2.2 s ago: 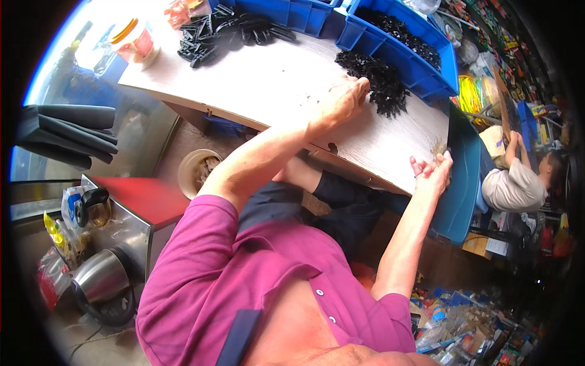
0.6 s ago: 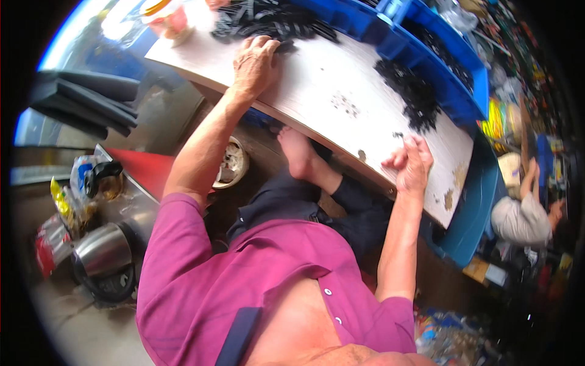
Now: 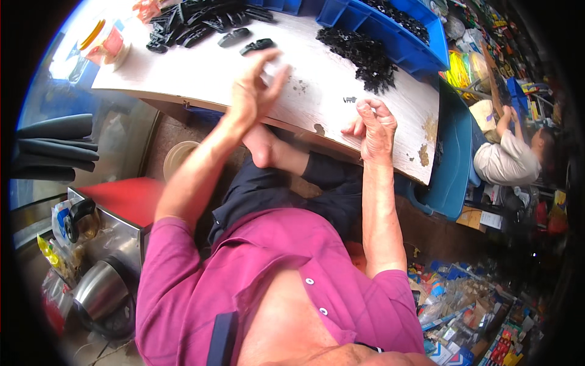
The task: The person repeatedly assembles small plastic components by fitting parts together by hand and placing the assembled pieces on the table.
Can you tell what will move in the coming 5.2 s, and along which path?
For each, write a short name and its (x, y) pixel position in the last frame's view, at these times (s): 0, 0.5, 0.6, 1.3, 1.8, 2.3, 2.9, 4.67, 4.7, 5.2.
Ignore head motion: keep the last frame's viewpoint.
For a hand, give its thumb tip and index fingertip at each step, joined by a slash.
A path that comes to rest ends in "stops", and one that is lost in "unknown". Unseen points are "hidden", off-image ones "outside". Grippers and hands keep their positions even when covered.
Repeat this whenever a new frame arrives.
black oblong plastic housing: (259, 46) (259, 46) (259, 46) (259, 46) (284, 59) (339, 100) (346, 106) hidden hidden hidden
left hand: (288, 69)/(280, 53) (347, 97)/(346, 101) (347, 98)/(347, 102) (294, 57)/(274, 42) (281, 66)/(279, 53) (343, 106)/(344, 95) (346, 94)/(344, 95) (365, 100)/(364, 100) (365, 100)/(365, 101) (361, 98)/(361, 97)
right hand: (360, 105)/(360, 103) (355, 106)/(357, 103) (354, 108)/(356, 103) (354, 105)/(355, 102) (359, 102)/(359, 100) (362, 100)/(361, 100) (353, 98)/(355, 96) (373, 99)/(371, 98) (373, 99)/(371, 99) (373, 104)/(372, 102)

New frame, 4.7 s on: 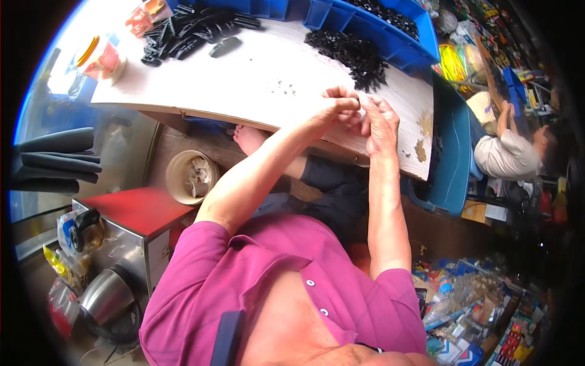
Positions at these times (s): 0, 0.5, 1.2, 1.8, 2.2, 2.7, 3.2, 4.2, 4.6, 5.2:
black oblong plastic housing: (225, 47) (225, 47) (258, 55) (334, 100) (336, 100) (341, 110) (400, 107) hidden hidden hidden
small black plastic clip: hidden hidden (360, 99) (350, 99) (347, 103) hidden hidden hidden hidden hidden
small black plastic clip: hidden hidden hidden hidden hidden hidden hidden hidden (361, 96) (350, 92)
left hand: (356, 101)/(357, 101) (353, 99)/(353, 97) (257, 63)/(252, 49) (342, 106)/(342, 96) (343, 102)/(344, 97) (338, 101)/(339, 100) (192, 52)/(184, 41) (258, 74)/(260, 61) (349, 102)/(355, 88) (344, 88)/(342, 90)
right hand: (365, 99)/(364, 99) (365, 104)/(364, 102) (370, 101)/(369, 100) (360, 96)/(358, 94) (355, 99)/(356, 97) (353, 97)/(347, 105) (413, 111)/(402, 125) (368, 93)/(371, 94) (371, 97)/(366, 104) (358, 97)/(357, 94)

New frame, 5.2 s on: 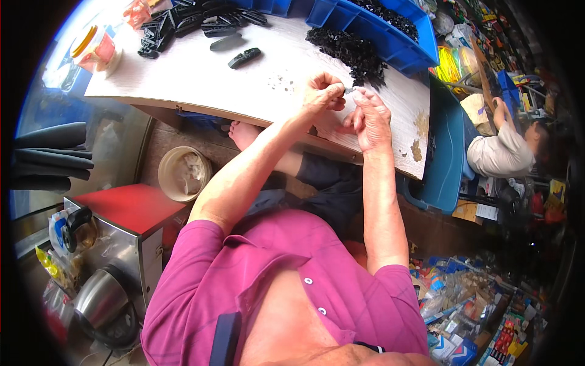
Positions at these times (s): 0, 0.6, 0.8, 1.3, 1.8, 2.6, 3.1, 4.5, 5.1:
black oblong plastic housing: (244, 58) (249, 63) (270, 62) (315, 91) (330, 96) (343, 105) (437, 130) hidden hidden
black oblong plastic housing: (227, 43) (227, 43) (227, 43) (227, 43) (227, 43) (227, 43) (227, 43) (232, 38) (248, 50)
left hand: (343, 86)/(341, 88) (262, 62)/(247, 52) (265, 79)/(266, 66) (316, 96)/(312, 86) (340, 101)/(340, 95) (342, 95)/(339, 95) (351, 87)/(353, 83) (229, 40)/(220, 41) (248, 56)/(240, 46)
right hand: (357, 95)/(355, 92) (357, 99)/(358, 98) (358, 97)/(357, 97) (354, 93)/(352, 90) (348, 96)/(348, 94) (352, 100)/(348, 109) (425, 128)/(416, 131) (378, 109)/(378, 110) (378, 108)/(376, 108)

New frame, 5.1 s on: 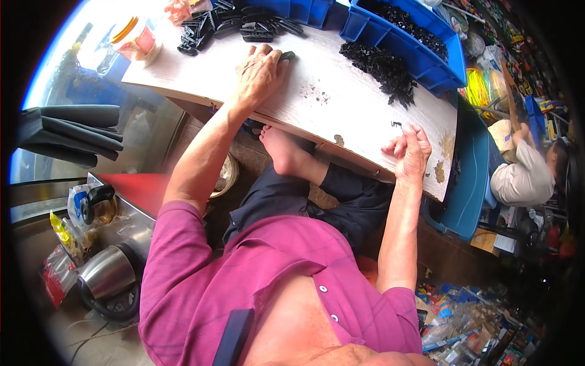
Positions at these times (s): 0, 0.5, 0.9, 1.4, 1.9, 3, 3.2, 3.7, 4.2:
black oblong plastic housing: (285, 58) (304, 78) (321, 89) (340, 103) (367, 120) (382, 128) (423, 139) hidden hidden
small black plastic clip: (396, 124) (400, 121) (397, 121) (392, 120) (379, 123) hidden hidden hidden hidden
left hand: (286, 63)/(278, 52) (310, 81)/(303, 75) (329, 92)/(324, 86) (334, 106)/(333, 97) (374, 129)/(375, 119) (379, 119)/(377, 120) (390, 107)/(391, 98) (389, 110)/(389, 108) (391, 122)/(390, 120)
right hand: (406, 126)/(404, 126) (409, 124)/(406, 125) (406, 123)/(405, 125) (401, 123)/(398, 125) (387, 123)/(388, 121) (395, 125)/(387, 133) (435, 141)/(425, 152) (417, 129)/(413, 130) (399, 125)/(397, 121)

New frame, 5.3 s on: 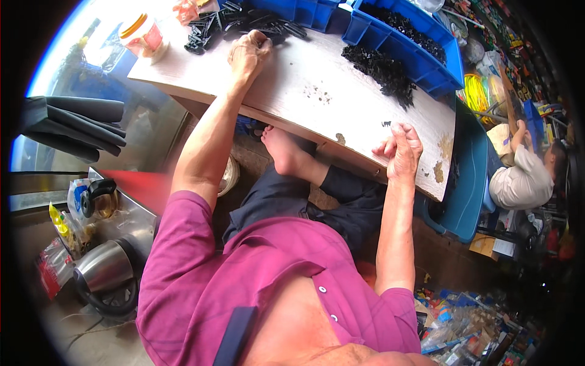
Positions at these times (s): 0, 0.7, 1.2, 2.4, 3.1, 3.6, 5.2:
black oblong plastic housing: (269, 39) (323, 84) (367, 117) (423, 130) hidden hidden hidden
left hand: (269, 42)/(267, 42) (324, 90)/(321, 78) (374, 125)/(375, 114) (262, 45)/(267, 30) (307, 81)/(324, 74) (313, 83)/(322, 69) (388, 106)/(387, 110)
right hand: (395, 127)/(395, 126) (397, 119)/(393, 115) (384, 118)/(384, 117) (435, 134)/(424, 144) (405, 107)/(407, 108) (405, 110)/(407, 112) (393, 115)/(391, 115)

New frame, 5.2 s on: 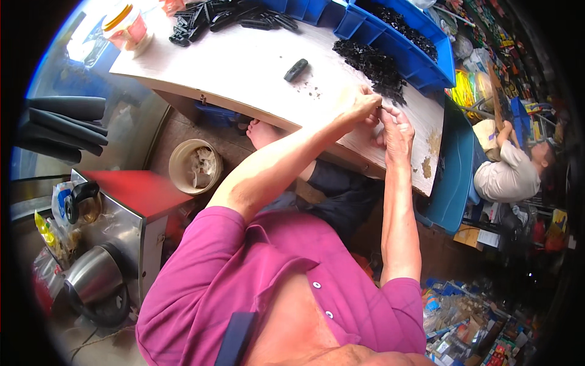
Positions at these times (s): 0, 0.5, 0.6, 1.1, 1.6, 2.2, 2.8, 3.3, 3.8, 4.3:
black oblong plastic housing: (296, 70) (299, 67) (312, 75) (350, 106) (356, 114) (358, 116) (436, 133) hidden hidden hidden
small black plastic clip: (381, 107) (365, 105) (368, 104) (362, 112) hidden hidden hidden hidden hidden hidden
left hand: (378, 101)/(376, 105) (294, 75)/(289, 61) (306, 82)/(303, 71) (358, 114)/(358, 103) (356, 102)/(353, 103) (356, 104)/(356, 106) (262, 33)/(268, 25) (292, 69)/(298, 63) (294, 59)/(288, 54) (333, 96)/(327, 83)
right hand: (383, 110)/(381, 110) (375, 110)/(372, 109) (377, 110)/(375, 109) (370, 110)/(370, 109) (366, 110)/(368, 110) (368, 109)/(363, 118) (439, 136)/(429, 143) (392, 103)/(395, 106) (397, 107)/(397, 111) (386, 113)/(386, 117)

